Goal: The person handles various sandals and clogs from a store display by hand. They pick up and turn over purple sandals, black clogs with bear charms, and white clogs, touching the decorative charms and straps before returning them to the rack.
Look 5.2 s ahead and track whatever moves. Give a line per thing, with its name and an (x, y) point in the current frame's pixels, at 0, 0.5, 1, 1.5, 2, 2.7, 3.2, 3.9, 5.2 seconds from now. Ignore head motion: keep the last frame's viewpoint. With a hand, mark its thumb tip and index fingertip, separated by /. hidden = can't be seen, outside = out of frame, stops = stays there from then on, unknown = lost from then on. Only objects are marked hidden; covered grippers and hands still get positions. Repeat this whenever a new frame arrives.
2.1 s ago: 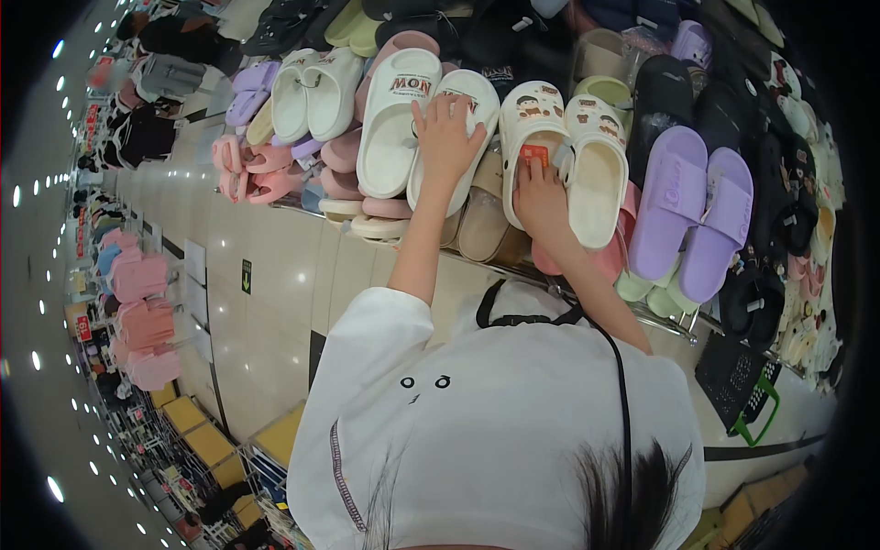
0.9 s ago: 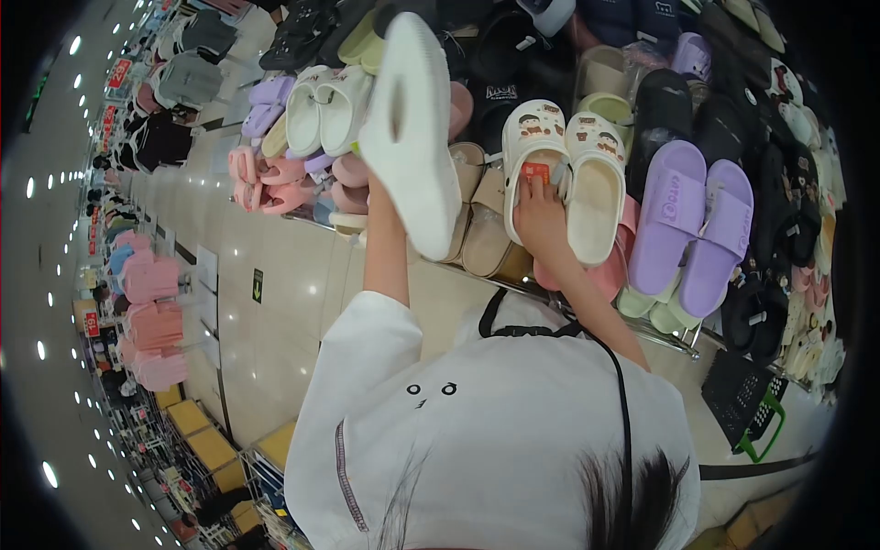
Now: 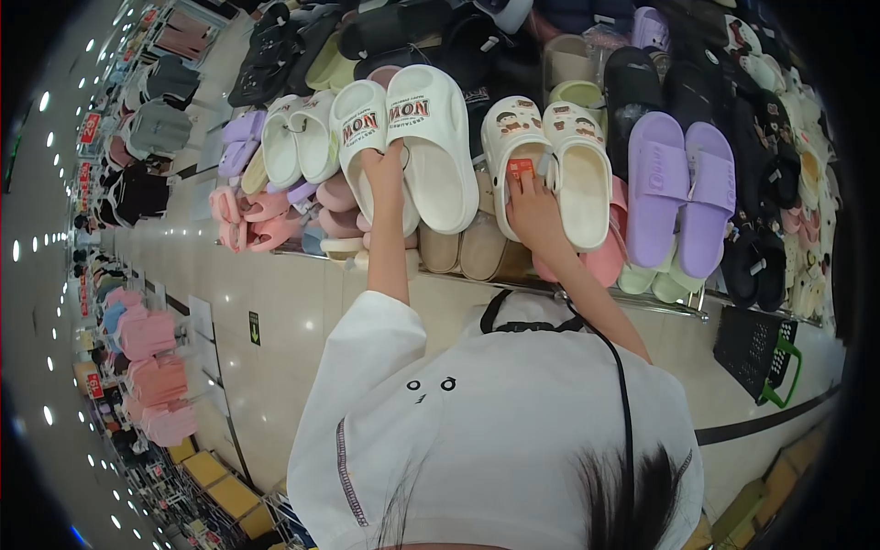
pair of white slides with red lettering: (401, 148) (419, 156) stops
pair of white clogs with cartoon charms: (547, 168) (547, 168) (547, 168) (547, 168) (547, 168) (547, 168) (547, 168) (547, 168) (538, 146)
pair of purple slides: (681, 192) (681, 192) (681, 192) (681, 192) (678, 189) (624, 162) (647, 167) (677, 211) (673, 211)
left hand: (400, 138)/(387, 126) (422, 143)/(405, 137) (424, 153)/(406, 146) (423, 153)/(406, 146) (424, 153)/(405, 144) (517, 144)/(498, 115) (567, 186)/(552, 137) (561, 200)/(539, 153) (526, 142)/(537, 140)
right hand: (512, 205)/(512, 176) (518, 222)/(514, 200) (681, 145)/(681, 133) (711, 224)/(725, 228) (683, 184)/(700, 182) (680, 173)/(684, 167) (673, 166)/(672, 160) (682, 203)/(700, 202) (648, 202)/(651, 197)

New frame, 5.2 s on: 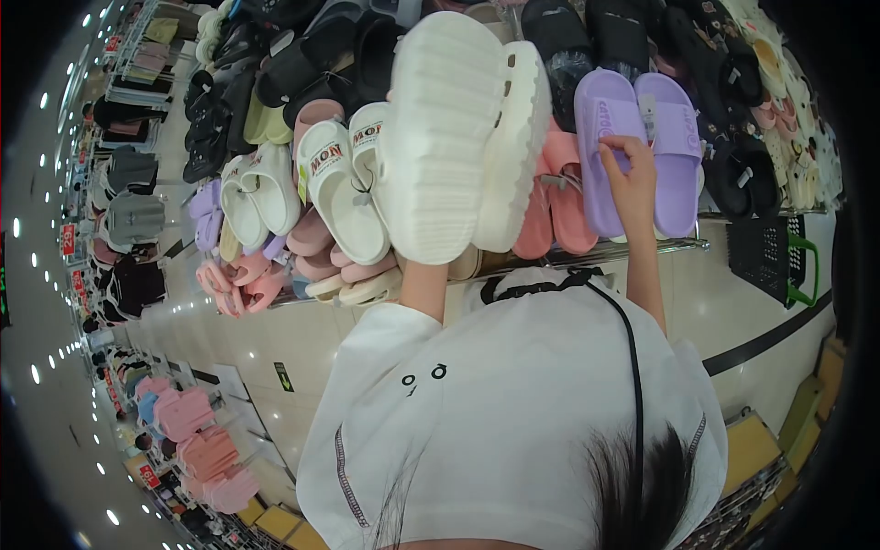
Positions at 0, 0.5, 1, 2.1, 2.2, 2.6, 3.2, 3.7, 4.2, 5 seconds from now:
pair of white clogs with cartoon charms: (463, 137) (440, 145) (495, 130) (509, 132) stops
left hand: (454, 136)/(467, 128) (444, 136)/(453, 116) (481, 142)/(476, 136) (510, 155)/(498, 144) (510, 144)/(495, 125) (696, 167)/(690, 124) (712, 88)/(695, 51) (709, 82)/(674, 37) (710, 82)/(675, 42) (696, 112)/(684, 86)
right hand: (604, 150)/(606, 144) (605, 151)/(606, 146) (603, 159)/(605, 152) (595, 165)/(605, 152) (605, 169)/(609, 154) (744, 166)/(743, 157) (741, 97)/(747, 83) (739, 54)/(736, 49) (711, 27)/(715, 14) (716, 73)/(726, 58)

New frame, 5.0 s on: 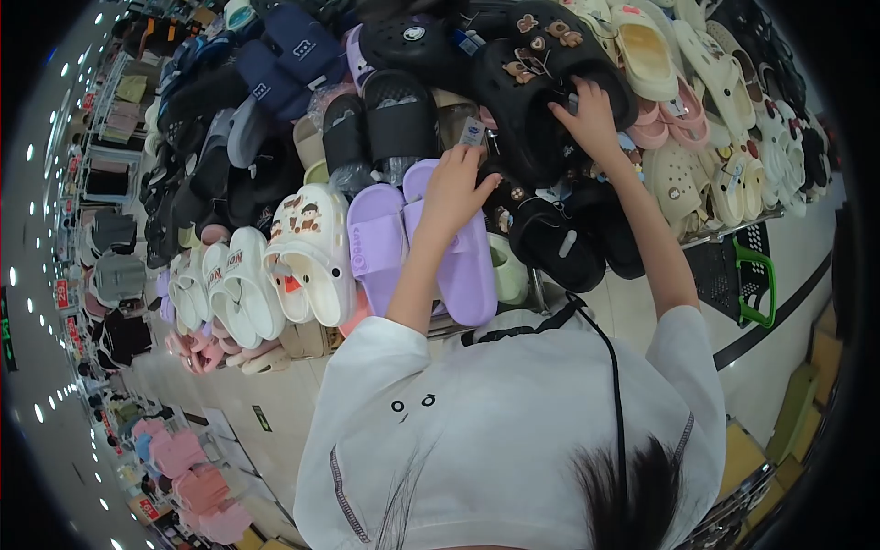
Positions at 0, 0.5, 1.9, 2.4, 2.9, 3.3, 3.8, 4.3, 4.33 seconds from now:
pair of black clogs with bear charms: (553, 91) (534, 93) (544, 138) (525, 129) stops
pair of cream clogs with pink bow charms: (630, 52) (630, 52) (630, 52) (630, 52) (615, 43) (618, 18) (553, 62) stops
left hand: (498, 180)/(484, 151) (510, 138)/(481, 93) (487, 143)/(499, 104) (490, 130)/(505, 94) (492, 132)/(506, 95) (508, 131)/(501, 92) (552, 123)/(526, 67) (517, 103)/(520, 79) (517, 102)/(521, 79)
right hand: (554, 106)/(574, 77) (531, 90)/(543, 62) (547, 113)/(557, 92) (605, 59)/(630, 43) (594, 44)/(612, 44) (620, 28)/(640, 28) (565, 98)/(568, 68) stops

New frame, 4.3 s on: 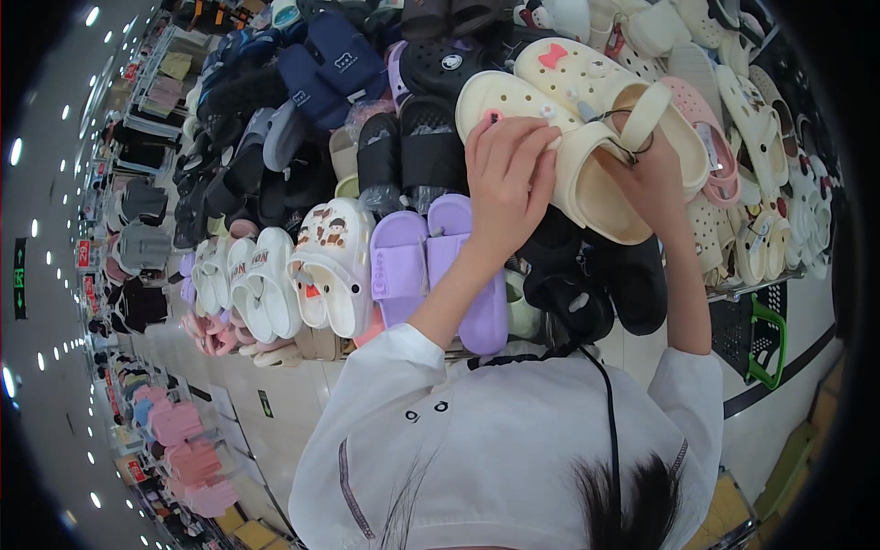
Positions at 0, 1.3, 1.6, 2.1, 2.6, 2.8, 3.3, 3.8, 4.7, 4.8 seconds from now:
pair of cream clogs with pink bow charms: (584, 133) (581, 150) (592, 147) (591, 159) (598, 156) (604, 154) (587, 197) (577, 218) (602, 229) (602, 233)
left hand: (545, 156)/(552, 133) (566, 208)/(541, 140) (536, 191)/(548, 140) (548, 219)/(544, 149) (559, 211)/(555, 145) (549, 206)/(574, 170) (527, 141)/(526, 94) (523, 161)/(522, 131) (520, 256)/(524, 233) (523, 260)/(528, 235)
right hand: (599, 155)/(609, 121) (603, 166)/(613, 131) (611, 163)/(621, 127) (609, 175)/(616, 137) (619, 176)/(631, 143) (627, 177)/(638, 143) (619, 233)/(616, 191) (612, 251)/(607, 210) (629, 257)/(640, 220) (628, 260)/(638, 224)

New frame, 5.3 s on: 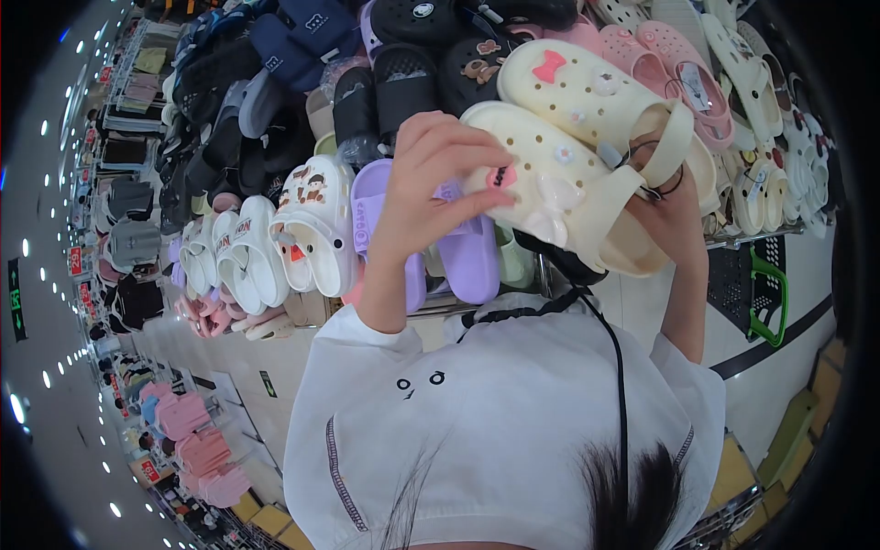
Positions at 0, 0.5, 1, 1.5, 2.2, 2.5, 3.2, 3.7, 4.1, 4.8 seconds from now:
pair of cream clogs with pink bow charms: (588, 153) (561, 198) (555, 228) (565, 221) (563, 227) (564, 233) (706, 112) (655, 63) (650, 53) (650, 52)
left hand: (501, 190)/(501, 161) (527, 191)/(537, 160) (539, 179)/(542, 139) (536, 173)/(554, 139) (548, 177)/(545, 146) (547, 178)/(539, 150) (551, 131)/(529, 81) (550, 114)/(539, 76) stops
right hand: (619, 197)/(628, 151) (595, 245)/(584, 203) (592, 261)/(586, 229) (599, 264)/(584, 220) (595, 269)/(581, 233) (597, 275)/(582, 240) (712, 111)/(727, 101) (642, 59)/(659, 47) (624, 57)/(641, 39) (547, 86)/(539, 64)

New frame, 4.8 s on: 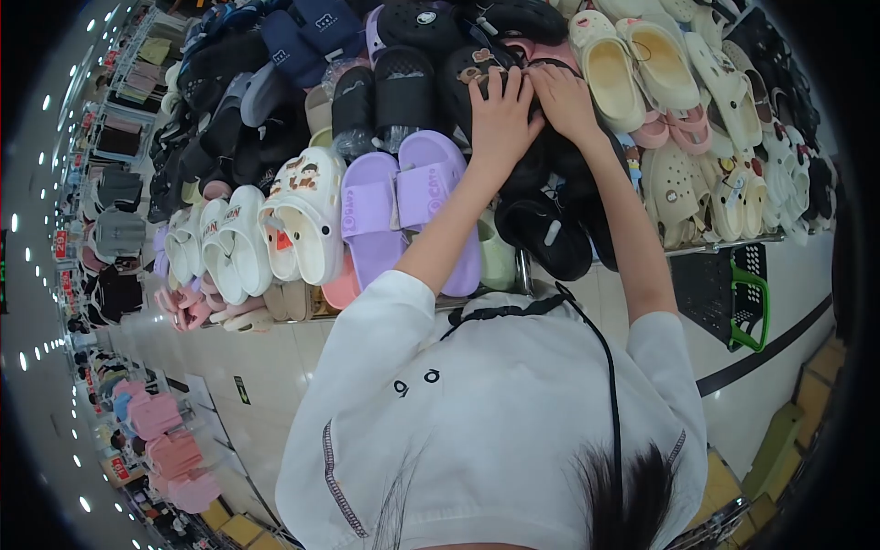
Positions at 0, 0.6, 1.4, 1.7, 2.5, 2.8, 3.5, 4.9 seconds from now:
left hand: (539, 117)/(526, 79) (430, 202)/(398, 156) (418, 228)/(383, 184) (419, 229)/(383, 185) (318, 218)/(297, 201) (320, 187)/(305, 172) (321, 187)/(313, 177) (321, 185)/(314, 180)
right hand: (535, 91)/(529, 71) (444, 187)/(433, 152) (426, 207)/(407, 178) (426, 209)/(408, 177) (375, 227)/(368, 203) (370, 220)/(363, 198) (389, 239)/(391, 216) (426, 245)/(446, 226)

